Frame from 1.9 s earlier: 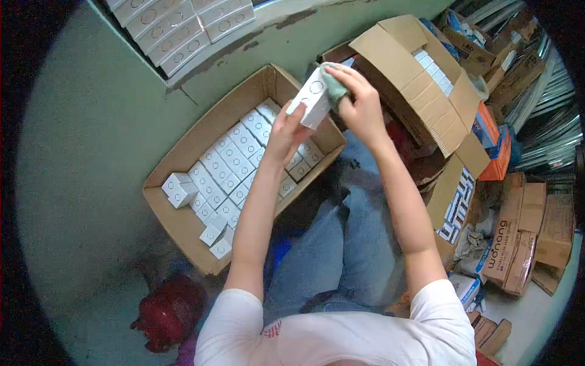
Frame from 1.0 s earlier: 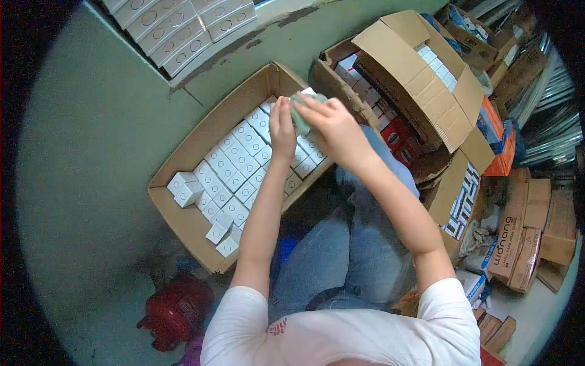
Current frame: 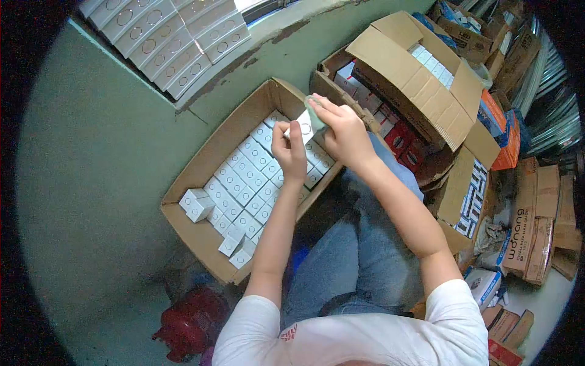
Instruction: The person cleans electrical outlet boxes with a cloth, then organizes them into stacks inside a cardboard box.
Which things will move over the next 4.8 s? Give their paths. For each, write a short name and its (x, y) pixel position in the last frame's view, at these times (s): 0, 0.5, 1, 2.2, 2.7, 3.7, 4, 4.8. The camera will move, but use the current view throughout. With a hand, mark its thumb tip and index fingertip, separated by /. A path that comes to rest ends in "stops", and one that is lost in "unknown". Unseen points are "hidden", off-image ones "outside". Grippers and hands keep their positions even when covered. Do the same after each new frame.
white plastic outlet box: (303, 127) (310, 116) (298, 121) (300, 124) (294, 121) (305, 115) (310, 116) (295, 112)
green cleaning cloth: (315, 115) (309, 117) (299, 135) (297, 138) (291, 141) (287, 137) (288, 131) (289, 140)
left hand: (295, 124)/(294, 133) (305, 119)/(311, 113) (260, 121)/(283, 121) (259, 121)/(275, 139) (255, 124)/(276, 130) (269, 116)/(291, 103) (271, 115)/(295, 106) (262, 116)/(285, 106)
right hand: (326, 127)/(313, 104) (323, 126)/(305, 107) (306, 157)/(282, 142) (315, 144)/(291, 131) (309, 146)/(288, 134) (305, 148)/(288, 128) (305, 144)/(288, 125) (301, 149)/(289, 137)

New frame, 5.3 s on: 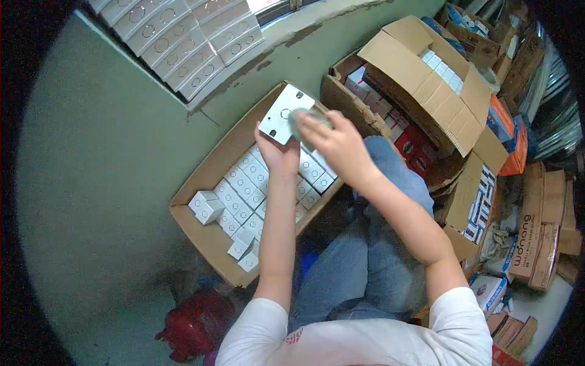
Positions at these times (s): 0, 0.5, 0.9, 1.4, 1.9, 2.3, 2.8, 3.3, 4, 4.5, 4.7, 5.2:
white plastic outlet box: (286, 114) (296, 116) (301, 118) (305, 121) (307, 123) (307, 124) (311, 125) (323, 122) (323, 127) (328, 124) (324, 129) (331, 119)
green cleaning cloth: (308, 126) (327, 97) (324, 103) (309, 128) (295, 144) (294, 145) (339, 106) (316, 127) (324, 119) (319, 128) (335, 112) (337, 107)
left hand: (257, 124)/(276, 108) (263, 119)/(286, 100) (268, 120)/(293, 102) (273, 119)/(296, 104) (275, 121)/(301, 108) (278, 129)/(302, 115) (280, 119)/(305, 108) (310, 127)/(314, 116) (311, 127)/(318, 125) (312, 127)/(322, 123) (306, 129)/(317, 125) (325, 127)/(333, 123)
right hand: (320, 140)/(303, 125) (336, 118)/(321, 102) (334, 119)/(319, 104) (326, 140)/(305, 126) (315, 154)/(296, 147) (317, 161)/(300, 151) (345, 122)/(338, 94) (330, 140)/(313, 120) (341, 135)/(323, 114) (335, 141)/(320, 119) (346, 130)/(337, 100) (351, 124)/(338, 92)

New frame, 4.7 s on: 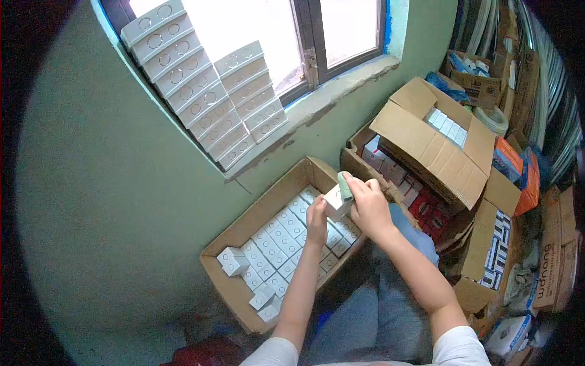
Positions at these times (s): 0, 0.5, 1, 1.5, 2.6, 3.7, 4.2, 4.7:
white plastic outlet box: (337, 200) (342, 192) (333, 193) (330, 195) (330, 200) (339, 206) (351, 184) (348, 185)
green cleaning cloth: (345, 187) (345, 183) (328, 201) (322, 210) (322, 204) (331, 225) (349, 201) (342, 206)
left hand: (322, 201)/(332, 197) (337, 199)/(345, 195) (310, 192)/(321, 189) (302, 196)/(317, 199) (294, 196)/(313, 198) (317, 202)/(323, 218) (348, 206)/(323, 178) (348, 216)/(330, 183)
right hand: (355, 201)/(346, 177) (357, 197)/(345, 171) (346, 212)/(326, 192) (338, 218)/(322, 205) (335, 217)/(323, 201) (338, 231)/(331, 215) (355, 199)/(352, 191) (349, 204)/(347, 195)

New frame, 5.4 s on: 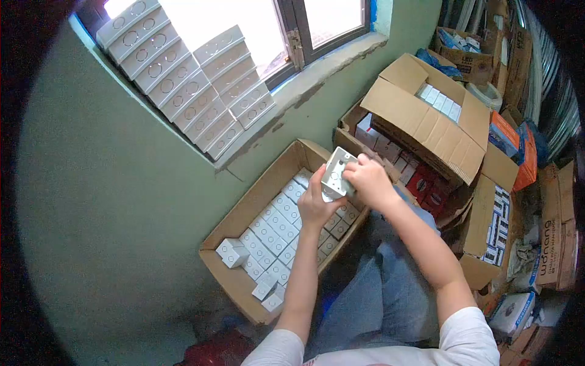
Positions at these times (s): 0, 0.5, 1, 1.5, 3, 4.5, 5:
white plastic outlet box: (339, 173) (343, 173) (348, 178) (348, 174) (344, 175) (355, 180) (351, 179)
green cleaning cloth: (349, 181) (347, 190) (347, 186) (346, 177) (349, 172) (359, 168) (357, 171)
left hand: (345, 197)/(322, 166) (346, 198)/(326, 167) (348, 201)/(333, 171) (348, 199)/(331, 170) (353, 195)/(327, 172) (363, 207)/(345, 176) (358, 204)/(341, 177)
right hand: (353, 183)/(351, 180) (351, 198)/(348, 189) (352, 193)/(347, 188) (342, 186)/(340, 177) (346, 170)/(347, 165) (354, 168)/(358, 159) (357, 173)/(356, 155)

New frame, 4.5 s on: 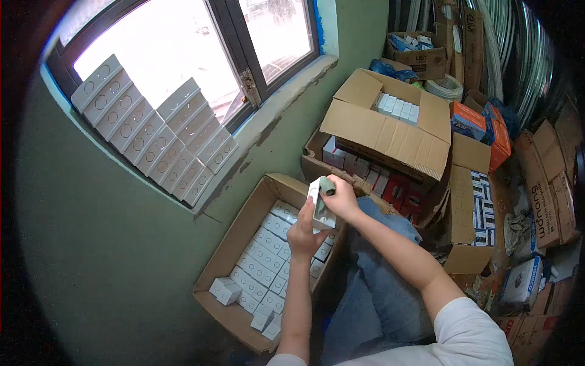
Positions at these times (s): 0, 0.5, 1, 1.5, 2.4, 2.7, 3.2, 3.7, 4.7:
white plastic outlet box: (321, 203) (318, 203) (316, 203) (303, 198) (264, 166) (191, 36) (183, 69) (175, 77) hidden
green cleaning cloth: (325, 191) (324, 194) (323, 191) (312, 204) (340, 176) (323, 197) (319, 196) (315, 200) (314, 204)
left hand: (334, 226)/(311, 202) (330, 225)/(308, 204) (324, 223)/(301, 201) (312, 221)/(286, 198) (283, 179)/(232, 174) (197, 30)/(180, 18) (197, 60)/(189, 49) (194, 68)/(183, 55) outside
right hand: (320, 193)/(322, 183) (324, 196)/(320, 180) (325, 193)/(318, 181) (322, 203)/(314, 189) (348, 164)/(342, 162) (328, 183)/(324, 184) (320, 185)/(322, 183) (317, 200)/(338, 170) (317, 205)/(323, 193)

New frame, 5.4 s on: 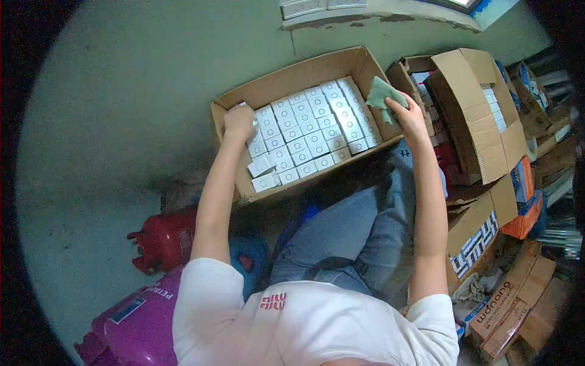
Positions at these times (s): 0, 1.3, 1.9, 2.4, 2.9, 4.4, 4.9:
green cleaning cloth: (385, 96) (386, 77) (399, 69) (438, 77) (416, 78) (423, 83) (400, 88)
white plastic outlet box: (248, 124) (376, 78) (412, 54) (416, 79) (408, 76) (406, 83) (406, 88)
left hand: (250, 126)/(245, 113) (370, 102)/(362, 80) (392, 73)/(396, 51) (399, 96)/(404, 73) (397, 93)/(396, 75) (396, 102)/(396, 84) (380, 71)/(391, 79)
right hand: (387, 99)/(389, 92) (391, 92)/(392, 73) (400, 81)/(405, 65) (435, 84)/(442, 74) (414, 86)/(419, 75) (420, 95)/(428, 78) (401, 101)/(404, 83)

